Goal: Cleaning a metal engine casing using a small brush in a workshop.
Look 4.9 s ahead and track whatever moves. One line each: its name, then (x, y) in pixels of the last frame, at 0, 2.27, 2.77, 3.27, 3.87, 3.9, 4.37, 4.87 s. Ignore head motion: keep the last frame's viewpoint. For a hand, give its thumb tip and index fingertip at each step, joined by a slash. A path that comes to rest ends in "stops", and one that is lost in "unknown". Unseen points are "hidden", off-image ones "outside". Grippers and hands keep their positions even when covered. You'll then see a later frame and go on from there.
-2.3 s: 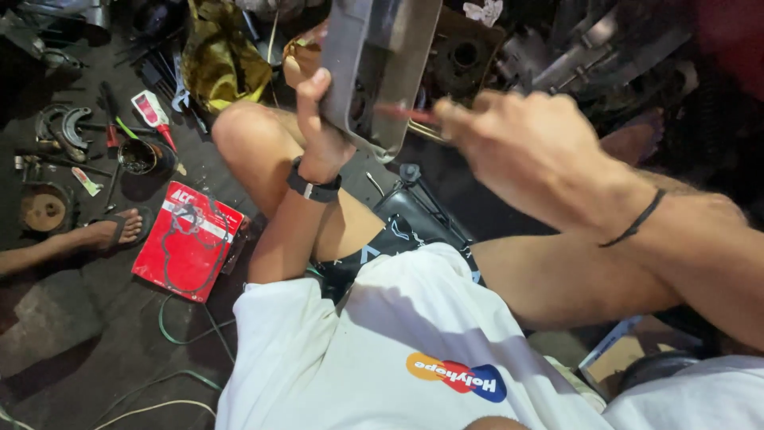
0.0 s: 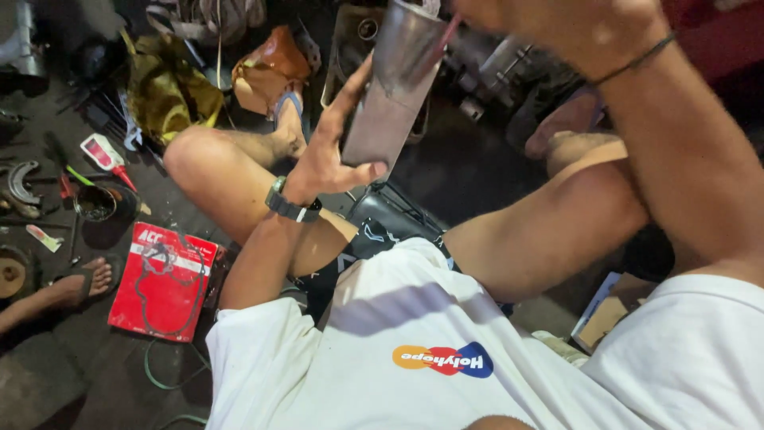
gray metal engine casing: (396, 86) (419, 98) (409, 82) (381, 57) (406, 69) (407, 72) (403, 89) (363, 79)
small red brush: hidden hidden hidden outside outside outside outside (436, 6)
left hand: (384, 169)/(377, 61) (408, 155)/(400, 82) (401, 143)/(392, 74) (397, 119)/(351, 48) (395, 128)/(343, 30) (390, 123)/(339, 25) (376, 110)/(388, 66) (359, 91)/(350, 55)

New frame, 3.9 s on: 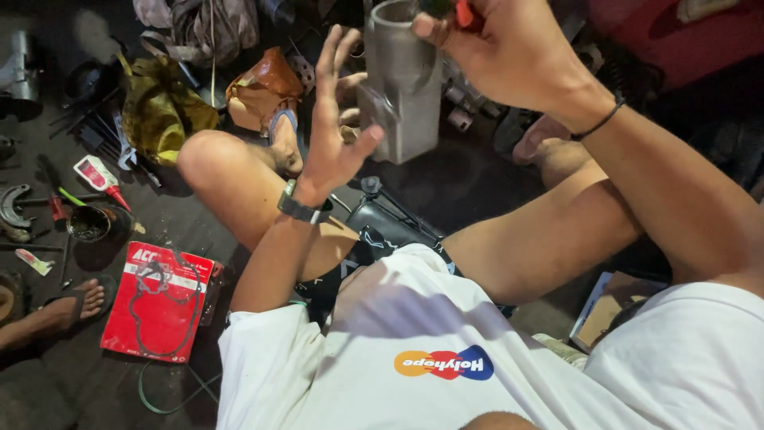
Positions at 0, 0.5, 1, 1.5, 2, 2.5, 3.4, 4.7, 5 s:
gray metal engine casing: (401, 81) (395, 98) (357, 88) (355, 86) (355, 84) (351, 89) (342, 87) (340, 83) (331, 80)
small red brush: (466, 14) (471, 8) (429, 19) (411, 43) (406, 46) (406, 46) (392, 29) (387, 24) (398, 3)
left hand: (385, 129)/(335, 35) (369, 117)/(380, 75) (353, 99)/(344, 64) (364, 106)/(327, 59) (363, 105)/(323, 57) (359, 107)/(318, 57) (338, 99)/(308, 63) (337, 106)/(301, 56) (327, 106)/(291, 53)
right hand: (424, 24)/(467, 39) (424, 22)/(431, 37) (460, 15)/(453, 12) (437, 53)/(433, 41) (434, 53)/(434, 46) (435, 56)/(437, 51) (419, 9)/(419, 7) outside outside

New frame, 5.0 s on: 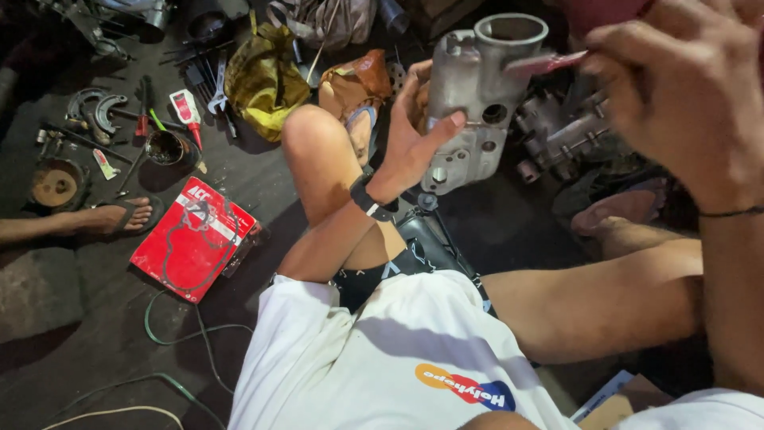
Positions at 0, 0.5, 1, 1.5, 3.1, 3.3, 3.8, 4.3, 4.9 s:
gray metal engine casing: (475, 102) (473, 105) (473, 103) (468, 96) (480, 107) (496, 128) (487, 128) (498, 118) (495, 119)
small red brush: (566, 60) (551, 75) (551, 69) (547, 53) (596, 37) (579, 89) (591, 63) (602, 56) (592, 64)
left hand: (463, 122)/(449, 67) (459, 126)/(444, 69) (459, 118)/(442, 63) (447, 111)/(440, 60) (459, 113)/(465, 78) (469, 131)/(484, 100) (456, 136)/(472, 105) (466, 129)/(485, 84) (471, 128)/(487, 84)
right hand: (599, 49)/(595, 47) (583, 62)/(585, 51) (595, 54)/(588, 42) (586, 44)/(578, 26) (628, 40)/(647, 46) (585, 78)/(605, 81) (600, 61)/(609, 62) (605, 51)/(625, 55) (595, 64)/(614, 58)

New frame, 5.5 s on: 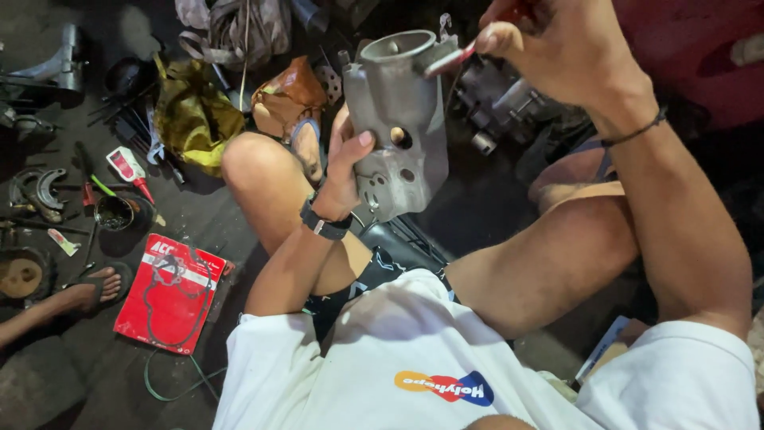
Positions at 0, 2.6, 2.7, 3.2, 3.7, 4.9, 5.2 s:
gray metal engine casing: (398, 124) (384, 94) (382, 98) (387, 101) (385, 95) (379, 22) (383, 31)
small red brush: (466, 54) (454, 61) (432, 94) (434, 93) (435, 81) (465, 31) (467, 52)
left hand: (369, 141)/(383, 93) (380, 118)/(344, 73) (380, 120)/(346, 75) (383, 122)/(351, 76) (386, 123)/(349, 73) (402, 65)/(338, 26) (405, 82)/(344, 52)
right hand: (473, 39)/(487, 27) (456, 62)/(501, 44) (454, 69)/(496, 53) (450, 65)/(498, 55) (445, 65)/(499, 51) (479, 56)/(481, 16) (482, 89)/(494, 48)

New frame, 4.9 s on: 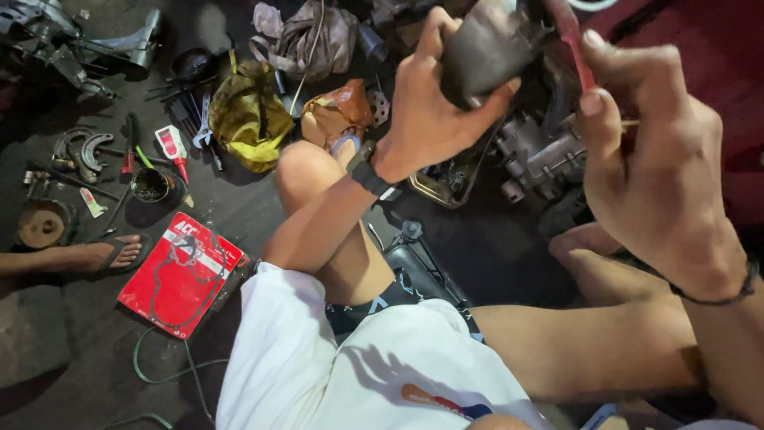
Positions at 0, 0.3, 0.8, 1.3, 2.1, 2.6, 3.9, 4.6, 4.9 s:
gray metal engine casing: (501, 45) (503, 54) (505, 61) (515, 83) (481, 48) (504, 70) (482, 69) (482, 80) (499, 83)
small red brush: (581, 66) (577, 85) (575, 107) (557, 103) (550, 109) (554, 104) (550, 104) (544, 107) (574, 96)
left hand: (508, 86)/(467, 41) (507, 102)/(463, 64) (503, 114)/(458, 78) (511, 134)/(473, 96) (496, 104)/(450, 72) (501, 125)/(456, 93) (494, 112)/(446, 80) (494, 122)/(452, 90) (497, 123)/(468, 85)
right hand: (589, 89)/(601, 56) (583, 118)/(604, 85) (573, 139)/(596, 112) (560, 127)/(574, 103) (565, 136)/(567, 109) (566, 134)/(567, 105) (564, 138)/(564, 110) (563, 146)/(559, 108) (589, 130)/(589, 99)

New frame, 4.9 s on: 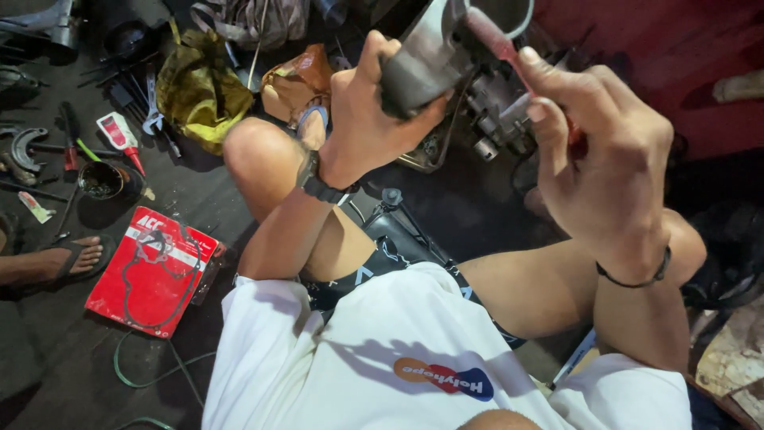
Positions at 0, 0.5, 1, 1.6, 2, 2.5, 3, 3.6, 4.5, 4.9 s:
gray metal engine casing: (439, 54) (455, 65) (457, 60) (443, 54) (431, 57) (421, 51) (421, 60) (428, 53) (421, 69) (407, 71)
small red brush: (516, 62) (463, 58) (474, 70) (472, 29) (454, 36) (454, 42) (444, 53) (428, 71) hidden hidden
left hand: (443, 97)/(406, 61) (452, 98)/(420, 55) (455, 96)/(425, 57) (460, 79)/(428, 48) (451, 76)/(424, 37) (443, 75)/(407, 21) (440, 80)/(407, 36) (441, 76)/(417, 58) (432, 97)/(402, 45) (421, 95)/(386, 47)
right hand: (535, 97)/(531, 64) (504, 106)/(476, 67) (511, 113)/(484, 74) (479, 102)/(485, 31) (470, 121)/(467, 48) (475, 128)/(469, 53) (468, 139)/(456, 65) (456, 144)/(442, 74) (469, 123)/(443, 48) (459, 122)/(426, 52)

